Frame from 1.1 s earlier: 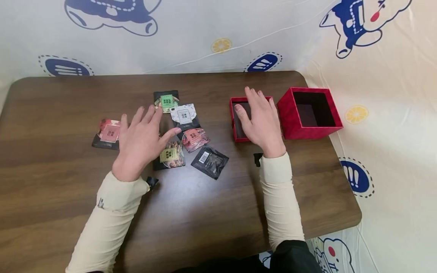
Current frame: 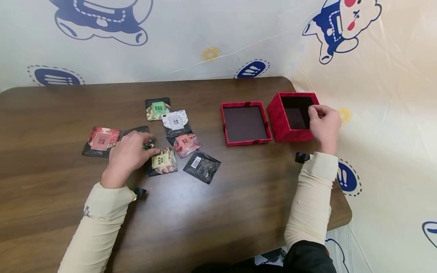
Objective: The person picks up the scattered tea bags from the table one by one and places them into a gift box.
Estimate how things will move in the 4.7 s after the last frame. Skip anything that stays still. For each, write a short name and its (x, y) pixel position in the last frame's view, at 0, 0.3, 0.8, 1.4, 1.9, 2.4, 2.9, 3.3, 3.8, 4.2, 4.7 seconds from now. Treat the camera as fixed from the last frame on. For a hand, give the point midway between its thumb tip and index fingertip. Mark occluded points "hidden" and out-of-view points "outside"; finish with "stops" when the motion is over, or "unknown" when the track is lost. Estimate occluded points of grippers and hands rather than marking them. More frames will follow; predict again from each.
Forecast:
yellow-label tea bag: (163, 162) (163, 162) (163, 162) (163, 162) (163, 162) (160, 165) (159, 168) (165, 169) (178, 156) (195, 136) (223, 121)
left hand: (150, 146) (149, 147) (154, 151) (158, 148) (167, 149) (165, 152) (161, 152) (159, 150) (161, 140) (173, 124) (201, 110)
right hand: (306, 105) (320, 113) (324, 121) (324, 125) (324, 124) (317, 122) (312, 124) stops

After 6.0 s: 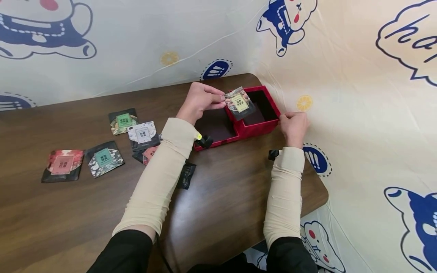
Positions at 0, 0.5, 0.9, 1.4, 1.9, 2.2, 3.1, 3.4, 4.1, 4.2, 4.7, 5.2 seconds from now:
yellow-label tea bag: (240, 104) (249, 102) (252, 104) (249, 109) (247, 113) (246, 117) stops
black tea bag with barcode: (186, 175) (186, 175) (186, 175) (186, 175) (186, 175) (186, 175) (186, 175) (186, 175) (186, 175) (186, 175) (177, 173) (182, 170)
left hand: (218, 95) (229, 93) (236, 95) (241, 99) (240, 101) (238, 100) (198, 110) (184, 127) (168, 154) (167, 157) stops

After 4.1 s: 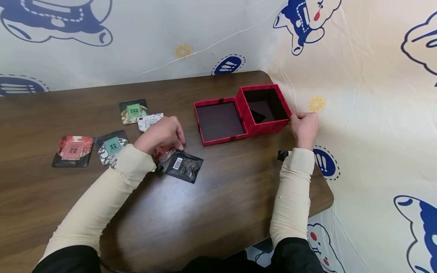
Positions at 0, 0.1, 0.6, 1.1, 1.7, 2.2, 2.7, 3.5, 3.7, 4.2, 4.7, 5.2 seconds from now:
black tea bag with barcode: (184, 166) (184, 166) (186, 167) (190, 164) (197, 158) (217, 129) (232, 113) (252, 100) (254, 99) (260, 98) (256, 109) (258, 114)
left hand: (177, 147) (176, 150) (174, 155) (175, 152) (178, 144) (196, 120) (210, 106) (230, 94) (233, 93) (242, 92) (247, 96) (246, 96)

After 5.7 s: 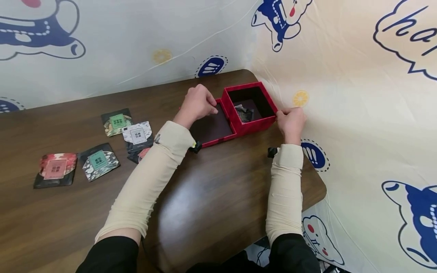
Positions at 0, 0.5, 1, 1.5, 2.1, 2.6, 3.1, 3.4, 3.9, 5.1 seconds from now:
white tea bag: (139, 136) (139, 136) (139, 136) (139, 136) (139, 136) (137, 135) (137, 130) (142, 122) (169, 107) (222, 97)
left hand: (210, 107) (184, 110) (156, 115) (124, 121) (117, 129) (115, 129) (114, 122) (115, 114) (143, 102) (200, 93)

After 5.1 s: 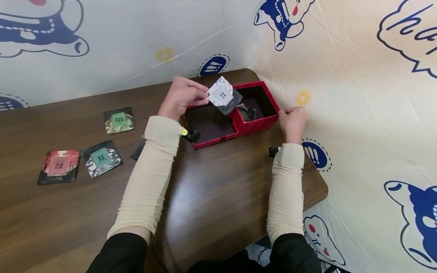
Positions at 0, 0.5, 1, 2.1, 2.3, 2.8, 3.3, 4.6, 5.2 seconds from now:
white tea bag: (225, 96) (235, 94) (242, 93) (248, 104) (247, 106) (248, 108) (246, 113) stops
left hand: (202, 91) (212, 90) (222, 89) (235, 96) (234, 95) (236, 96) (232, 89) (170, 121) (155, 130)

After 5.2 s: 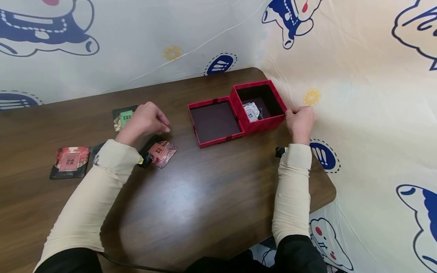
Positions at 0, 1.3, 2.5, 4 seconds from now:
pink-label tea bag: (160, 152) (156, 149) (180, 115) (244, 96)
left hand: (162, 128) (144, 136) (160, 105) (221, 86)

